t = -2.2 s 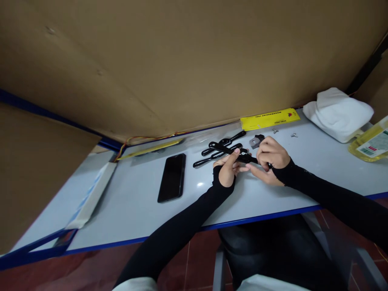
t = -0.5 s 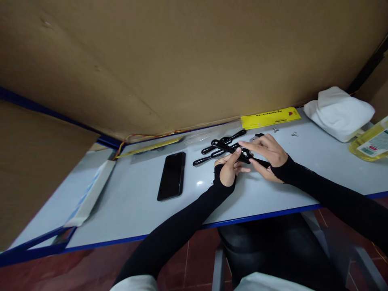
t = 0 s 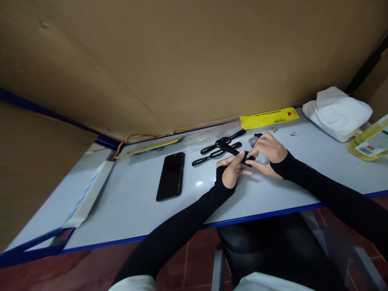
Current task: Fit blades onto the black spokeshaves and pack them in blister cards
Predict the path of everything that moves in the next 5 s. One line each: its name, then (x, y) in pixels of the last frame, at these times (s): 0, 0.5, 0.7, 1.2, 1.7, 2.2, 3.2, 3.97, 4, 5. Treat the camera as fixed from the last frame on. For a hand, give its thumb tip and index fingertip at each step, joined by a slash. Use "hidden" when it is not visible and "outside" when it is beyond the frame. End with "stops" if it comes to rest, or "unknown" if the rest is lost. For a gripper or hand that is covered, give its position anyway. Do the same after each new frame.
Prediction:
black spokeshave: (245, 157) (244, 156) (245, 155) (243, 155) (245, 155) (245, 155) (245, 151) (264, 130) (264, 130) (262, 137)
clear plastic blister shell: hidden hidden hidden hidden hidden hidden hidden (223, 127) (224, 128) (255, 151)
left hand: (248, 150)/(248, 157) (244, 147)/(244, 163) (240, 145)/(247, 160) (243, 150)/(241, 161) (248, 150)/(244, 156) (245, 149)/(244, 151) (242, 145)/(246, 150) (207, 139)/(209, 134) (205, 138)/(208, 134) (228, 140)/(235, 140)
right hand: (247, 160)/(250, 158) (243, 157)/(250, 160) (244, 157)/(246, 149) (249, 156)/(248, 152) (244, 157)/(251, 155) (245, 162)/(256, 156) (245, 155)/(250, 151) (262, 130)/(272, 134) (262, 130)/(273, 133) (258, 135)/(263, 148)

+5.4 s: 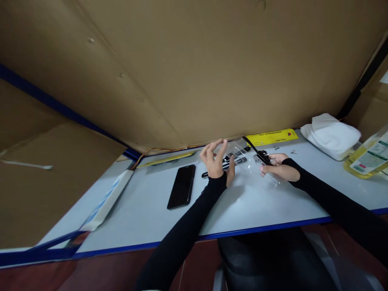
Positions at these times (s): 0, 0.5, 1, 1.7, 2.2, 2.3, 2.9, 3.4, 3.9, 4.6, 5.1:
black spokeshave: (264, 158) (259, 163) (255, 160) (248, 165) (251, 162) (250, 162) (248, 165) (245, 162) (245, 161) (242, 162) (243, 166)
clear plastic blister shell: (255, 164) (256, 172) (251, 170) (247, 171) (247, 169) (246, 169) (245, 169) (242, 166) (243, 166) (240, 166) (242, 169)
left hand: (233, 155)/(228, 142) (248, 167)/(247, 163) (252, 163)/(250, 162) (246, 160)/(243, 157) (247, 159)/(246, 162) (248, 159)/(247, 161) (248, 165)/(245, 158) (245, 161)/(243, 154) (245, 158)/(242, 155) (241, 156)/(240, 156) (243, 159)/(240, 158)
right hand: (257, 171)/(261, 165) (259, 172)/(267, 168) (263, 163)/(259, 162) (261, 169)/(254, 165) (266, 164)/(257, 161) (262, 168)/(253, 164) (258, 173)/(258, 170) (261, 171)/(259, 165) (266, 166)/(259, 163) (265, 166)/(261, 166) (264, 165)/(262, 164)

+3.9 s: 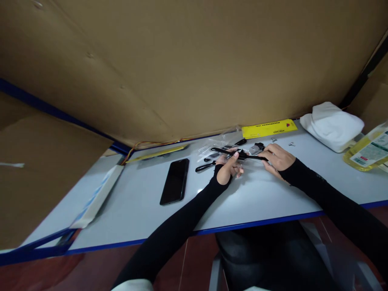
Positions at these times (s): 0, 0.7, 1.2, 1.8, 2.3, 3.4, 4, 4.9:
black spokeshave: (241, 154) (237, 156) (238, 159) (238, 166) (239, 177) (231, 192) (232, 191) (235, 194)
clear plastic blister shell: (238, 160) (235, 159) (237, 163) (237, 169) (237, 181) (226, 198) (227, 197) (230, 199)
left hand: (239, 151)/(237, 148) (235, 149)/(235, 149) (238, 152)/(235, 152) (240, 160)/(239, 157) (241, 167)/(248, 164) (240, 187)/(250, 184) (239, 185)/(246, 183) (242, 189)/(247, 186)
right hand: (263, 159)/(255, 157) (261, 160)/(257, 160) (261, 159)/(259, 158) (270, 132)/(270, 126) (280, 123)/(276, 123) (263, 127)/(253, 124) stops

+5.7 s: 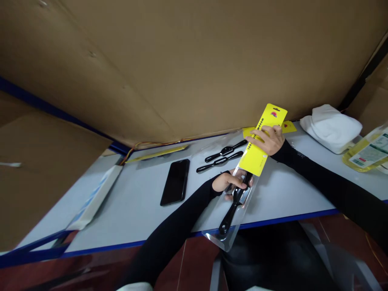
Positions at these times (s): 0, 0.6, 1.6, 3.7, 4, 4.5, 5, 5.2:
black spokeshave: (238, 194) (237, 192) (243, 143) hidden hidden hidden hidden hidden
clear plastic blister shell: (233, 200) (234, 199) (243, 145) hidden hidden hidden hidden hidden
yellow backing card: (264, 140) (256, 145) (258, 132) (189, 137) (139, 166) (145, 169) (140, 174) (140, 174)
left hand: (246, 188)/(251, 185) (240, 185)/(254, 179) (196, 132)/(229, 139) (162, 143)/(176, 138) (112, 177)/(127, 170) (116, 168)/(124, 169) (163, 157)/(159, 153) (221, 147)/(217, 136)
right hand: (255, 139)/(246, 138) (270, 135)/(263, 118) (275, 121)/(289, 119) (273, 144)/(278, 122) (272, 150)/(274, 133) (266, 154)/(267, 142) (271, 151)/(272, 145) (276, 145)/(277, 142)

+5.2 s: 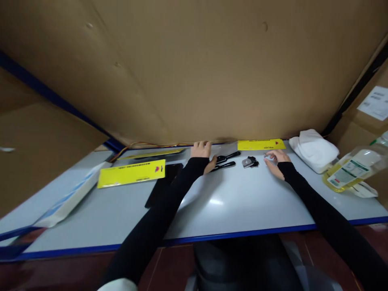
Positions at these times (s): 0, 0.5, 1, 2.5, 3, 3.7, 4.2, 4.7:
black spokeshave: (216, 167) (216, 167) (216, 167) (223, 167) (228, 175) (232, 167) stops
clear plastic blister shell: (216, 147) (221, 148) (256, 171) (250, 190) stops
gray metal blade: (246, 162) (246, 162) (246, 162) (247, 163) (247, 166) (241, 167) (239, 170) (237, 168)
left hand: (214, 157)/(212, 145) (215, 157)/(217, 154) (248, 190)/(253, 187) (228, 160)/(231, 158) (228, 164)/(238, 161) (237, 167)/(238, 164) (240, 172)/(236, 168) (237, 169)/(236, 166)
right hand: (265, 160)/(266, 157) (271, 153)/(272, 153) (262, 169)/(257, 160) (245, 166)/(247, 161) (243, 161)/(247, 161) (239, 167)/(248, 171) (239, 171)/(247, 174) (238, 176)/(242, 173)

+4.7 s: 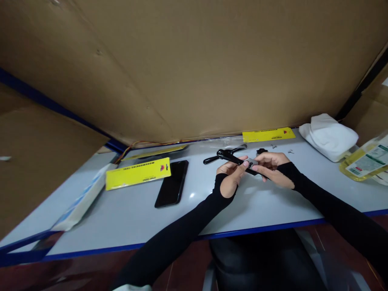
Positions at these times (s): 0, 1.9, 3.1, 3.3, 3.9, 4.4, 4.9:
gray metal blade: (247, 161) (240, 156) (243, 159) (244, 160) (244, 161) (247, 163) (248, 164)
small black blade cap: (262, 151) (262, 151) (261, 153) (263, 152) (268, 150) (259, 146) (252, 164)
left hand: (248, 162)/(246, 159) (237, 152)/(235, 156) (240, 154)/(236, 159) (242, 155)/(236, 161) (242, 155)/(236, 163) (245, 157)/(241, 158) (247, 161)/(244, 161)
right hand: (249, 170)/(253, 166) (271, 147)/(271, 147) (262, 155)/(258, 153) (263, 153)/(261, 149) (268, 151)/(264, 149) (262, 140)/(264, 141) (259, 165)/(246, 153)

